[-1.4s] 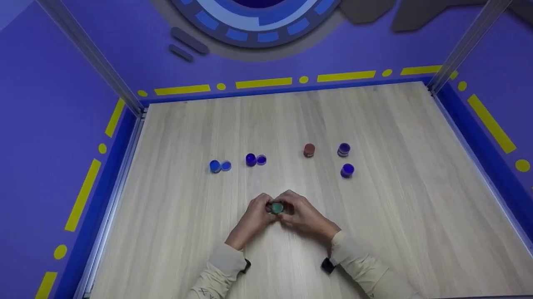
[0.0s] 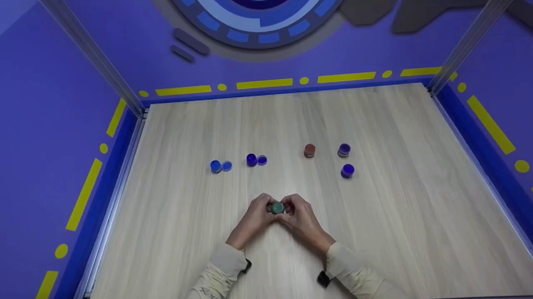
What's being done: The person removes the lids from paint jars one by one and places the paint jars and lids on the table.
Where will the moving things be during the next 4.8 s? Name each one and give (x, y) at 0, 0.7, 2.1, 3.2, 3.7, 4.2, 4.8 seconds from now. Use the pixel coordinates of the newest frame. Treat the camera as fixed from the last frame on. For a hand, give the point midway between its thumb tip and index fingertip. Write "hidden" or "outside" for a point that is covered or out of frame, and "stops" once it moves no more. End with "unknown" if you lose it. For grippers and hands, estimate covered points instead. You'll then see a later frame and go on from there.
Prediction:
green paint jar: (277, 209) (276, 210) (277, 209) (277, 210) (276, 209) (260, 204) (236, 198)
green jar lid: (278, 208) (278, 208) (278, 208) (289, 194) (295, 193) stops
left hand: (282, 212) (282, 214) (281, 213) (282, 212) (282, 212) (267, 207) (242, 200)
right hand: (281, 212) (280, 212) (279, 212) (290, 197) stops

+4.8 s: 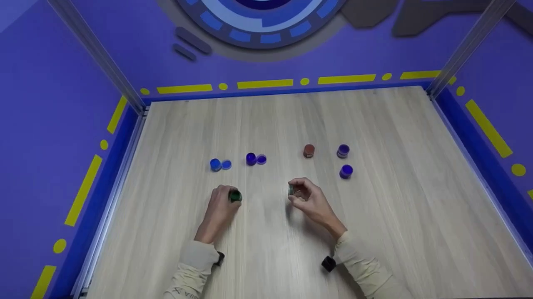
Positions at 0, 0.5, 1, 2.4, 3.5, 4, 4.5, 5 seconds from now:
green paint jar: (235, 196) (217, 191) (214, 186) stops
green jar lid: (291, 190) (290, 188) (283, 185) (236, 175) (226, 185) stops
left hand: (241, 199) (224, 194) (220, 190) stops
right hand: (292, 194) (291, 192) (285, 189) (238, 179) (229, 189) (237, 186) (290, 173) (319, 150)

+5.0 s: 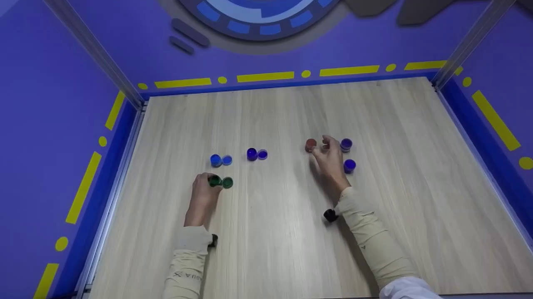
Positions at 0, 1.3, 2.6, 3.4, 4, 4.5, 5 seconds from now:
brown paint jar: (311, 147) (303, 164) (287, 200) (279, 209) stops
brown jar lid: (311, 143) (302, 160) (287, 198) (280, 207) stops
left hand: (221, 186) (221, 186) (250, 196) (282, 209) stops
right hand: (322, 145) (304, 166) (290, 203) (284, 213) stops

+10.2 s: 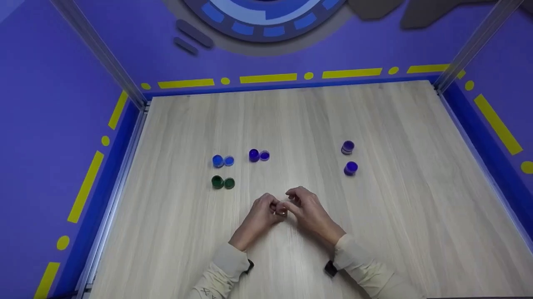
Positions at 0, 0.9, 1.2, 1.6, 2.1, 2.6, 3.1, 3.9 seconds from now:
right hand: (286, 202) (283, 214) (283, 214) (282, 212) (285, 211) (284, 214) (283, 212) (288, 208)

